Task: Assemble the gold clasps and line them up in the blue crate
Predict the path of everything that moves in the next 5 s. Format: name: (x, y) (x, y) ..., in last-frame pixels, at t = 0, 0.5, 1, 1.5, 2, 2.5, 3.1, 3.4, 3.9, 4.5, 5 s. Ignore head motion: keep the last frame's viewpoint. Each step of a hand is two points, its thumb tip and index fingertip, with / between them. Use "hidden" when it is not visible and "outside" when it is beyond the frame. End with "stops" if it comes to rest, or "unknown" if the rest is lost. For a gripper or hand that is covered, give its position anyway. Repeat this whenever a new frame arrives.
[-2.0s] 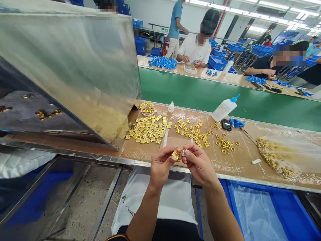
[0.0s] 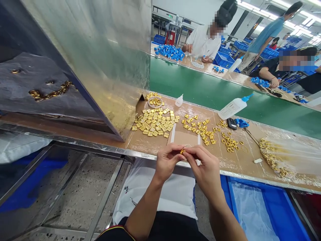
gold square plate: (182, 152) (184, 156) (190, 161) (181, 157) (181, 161) (176, 157) (178, 156) (182, 160) (181, 156) (186, 164) (218, 157)
gold ring clasp piece: (183, 152) (187, 154) (191, 158) (184, 157) (183, 160) (179, 157) (182, 156) (184, 160) (184, 156) (190, 163) (219, 155)
left hand: (187, 156)/(185, 149) (183, 153)/(187, 152) (193, 165)/(190, 156) (183, 154)/(182, 162) (181, 155)/(181, 165) (177, 149)/(177, 161) (180, 150)/(179, 161) (184, 153)/(181, 164) (184, 145)/(181, 160) (188, 155)/(191, 164) (161, 137)/(163, 137)
right hand: (185, 152)/(181, 155) (183, 159)/(185, 157) (193, 159)/(188, 160) (188, 156)/(184, 156) (185, 157)/(182, 161) (182, 159)/(180, 162) (184, 159)/(183, 159) (188, 157)/(185, 161) (188, 158)/(184, 154) (186, 162)/(183, 157) (215, 155)/(217, 158)

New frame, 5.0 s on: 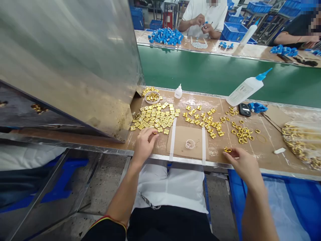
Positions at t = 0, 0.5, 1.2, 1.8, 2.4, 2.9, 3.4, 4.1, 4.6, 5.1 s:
gold square plate: (227, 151) (226, 148) (225, 143) stops
gold ring clasp piece: (228, 149) (227, 146) (226, 142) stops
gold square plate: hidden hidden (179, 144) (178, 148) stops
thin glue applicator stick: hidden hidden (195, 145) (196, 143) (184, 148) (183, 148) (182, 148) (186, 147) (193, 142) (186, 147)
left hand: (159, 135)/(162, 134) (160, 128)/(164, 129) (181, 146)/(181, 143) (181, 151)/(181, 147) (182, 153)/(181, 148) stops
right hand: (222, 149)/(226, 152) (216, 147)/(216, 144) (196, 146)/(194, 143) (199, 140)/(197, 141) (189, 147)/(185, 148) (186, 148)/(182, 148) (186, 147)/(182, 148) (193, 145)/(189, 146) (196, 140)/(193, 142) (194, 147)/(190, 146)

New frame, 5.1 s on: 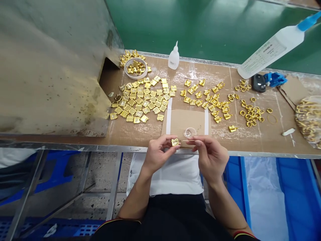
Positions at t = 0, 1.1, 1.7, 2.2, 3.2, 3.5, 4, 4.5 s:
thin glue applicator stick: (185, 141) (180, 141) (182, 143) (193, 133) (181, 142) stops
right hand: (196, 140)/(192, 140) (186, 141)/(181, 141) (187, 141)/(180, 144) (198, 130)/(193, 133) (186, 140)/(181, 142) stops

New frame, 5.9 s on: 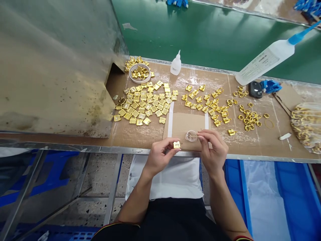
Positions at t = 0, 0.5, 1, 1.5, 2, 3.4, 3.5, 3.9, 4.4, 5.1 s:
gold square plate: (177, 145) (177, 146) (177, 145) (174, 145) (111, 187) outside outside (74, 213) (186, 160) (194, 158)
thin glue applicator stick: (194, 136) (185, 145) (184, 145) (198, 135) hidden hidden hidden hidden hidden hidden
left hand: (179, 148)/(180, 142) (181, 149)/(180, 142) (180, 149)/(180, 143) (180, 149)/(178, 142) (113, 197)/(126, 172) outside/(12, 223) outside outside/(96, 170) (192, 172)/(191, 145) (198, 170)/(196, 148)
right hand: (201, 135)/(196, 137) (191, 144)/(186, 145) (189, 145)/(184, 146) (198, 137)/(203, 128) (67, 235)/(54, 236) unknown

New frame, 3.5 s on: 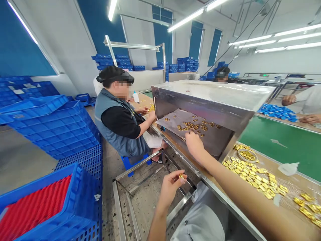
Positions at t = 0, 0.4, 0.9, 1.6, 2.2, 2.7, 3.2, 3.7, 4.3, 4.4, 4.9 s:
gold square plate: (181, 176) (251, 197) outside outside outside outside outside outside outside outside outside
left hand: (186, 179)/(186, 172) (256, 201)/(253, 189) outside outside outside outside outside outside outside outside outside

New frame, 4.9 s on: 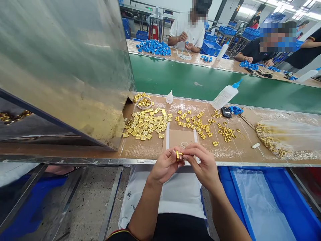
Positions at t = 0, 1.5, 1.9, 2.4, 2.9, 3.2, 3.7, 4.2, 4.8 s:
gold square plate: (178, 156) (172, 169) (173, 162) (171, 158) (168, 158) (172, 157) (182, 159) (184, 160) (197, 155)
gold ring clasp piece: (180, 155) (176, 167) (175, 160) (174, 157) (171, 157) (174, 157) (183, 155) (187, 157) (200, 153)
left hand: (178, 151)/(179, 159) (176, 156)/(172, 167) (178, 154)/(173, 159) (176, 150)/(172, 156) (171, 148)/(171, 156) (174, 147)/(172, 157) (181, 160)/(181, 160) (186, 167)/(179, 155) (186, 162)/(181, 147)
right hand: (184, 153)/(180, 155) (177, 165)/(176, 163) (177, 157)/(175, 161) (175, 152)/(172, 156) (172, 153)/(169, 157) (175, 155)/(173, 159) (183, 162)/(180, 147) (187, 164)/(185, 161) (200, 157)/(197, 157)

